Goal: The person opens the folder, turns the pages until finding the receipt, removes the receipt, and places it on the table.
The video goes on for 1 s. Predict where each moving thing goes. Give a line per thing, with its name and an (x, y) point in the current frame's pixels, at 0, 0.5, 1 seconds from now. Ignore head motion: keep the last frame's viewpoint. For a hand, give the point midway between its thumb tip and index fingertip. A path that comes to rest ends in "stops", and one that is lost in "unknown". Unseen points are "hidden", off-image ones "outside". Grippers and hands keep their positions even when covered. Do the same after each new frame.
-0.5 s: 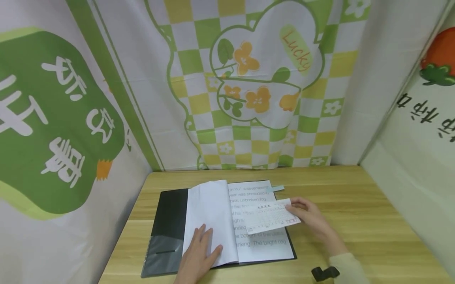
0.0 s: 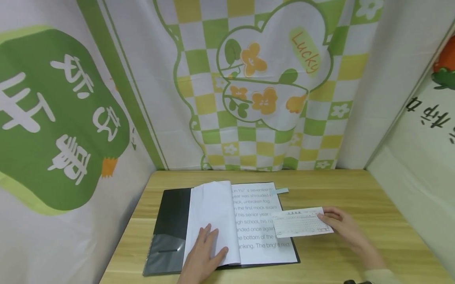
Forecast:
white paper receipt: (302, 222) (323, 228) (336, 229)
right hand: (320, 213) (345, 218) (357, 219)

